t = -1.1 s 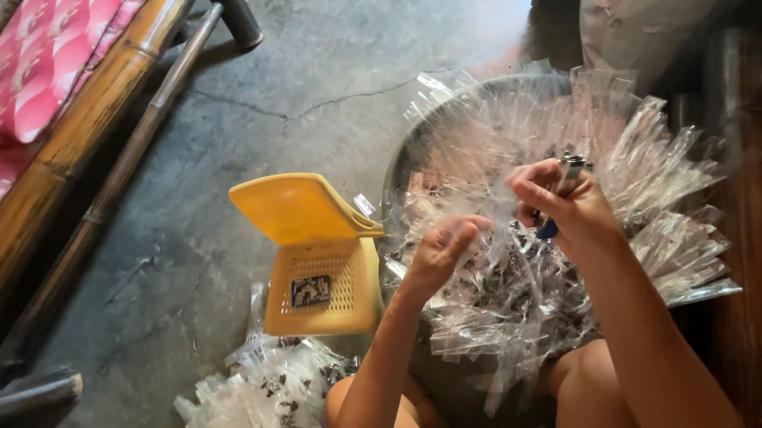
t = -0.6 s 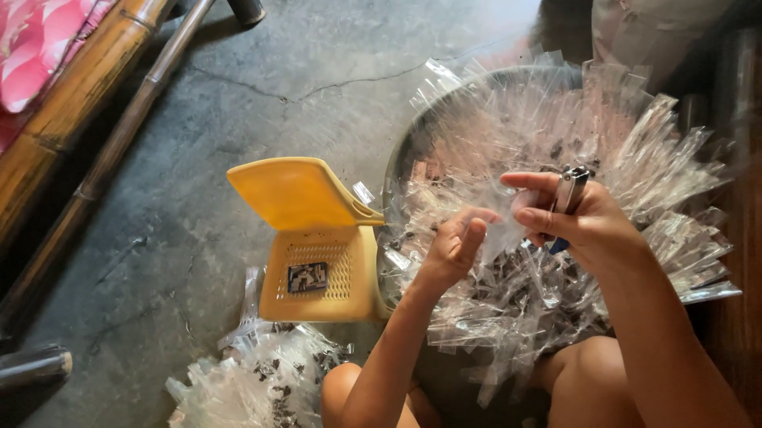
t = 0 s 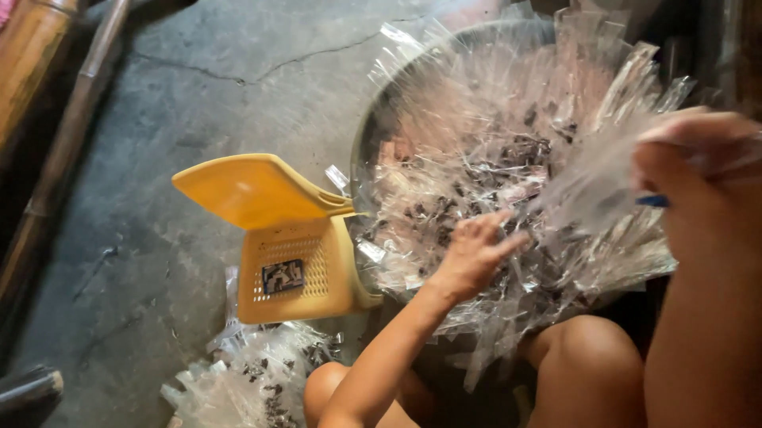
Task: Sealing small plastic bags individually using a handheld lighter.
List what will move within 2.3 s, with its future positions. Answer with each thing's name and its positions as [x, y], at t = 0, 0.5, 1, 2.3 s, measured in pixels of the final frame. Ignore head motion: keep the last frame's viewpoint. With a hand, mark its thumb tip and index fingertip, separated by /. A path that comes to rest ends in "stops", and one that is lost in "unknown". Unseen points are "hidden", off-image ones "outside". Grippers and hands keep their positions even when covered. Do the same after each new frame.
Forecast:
blue lighter with metal top: [669, 194] [741, 200] [671, 174] [487, 222]
small clear plastic bag: [599, 178] [661, 170] [601, 184] [447, 257]
left hand: [493, 250]/[527, 235] [510, 173]/[505, 178] [512, 137]/[485, 108] [435, 241]/[409, 178]
right hand: [646, 160]/[657, 153] [730, 162]/[749, 149] [613, 170]/[620, 148] [447, 249]/[447, 232]

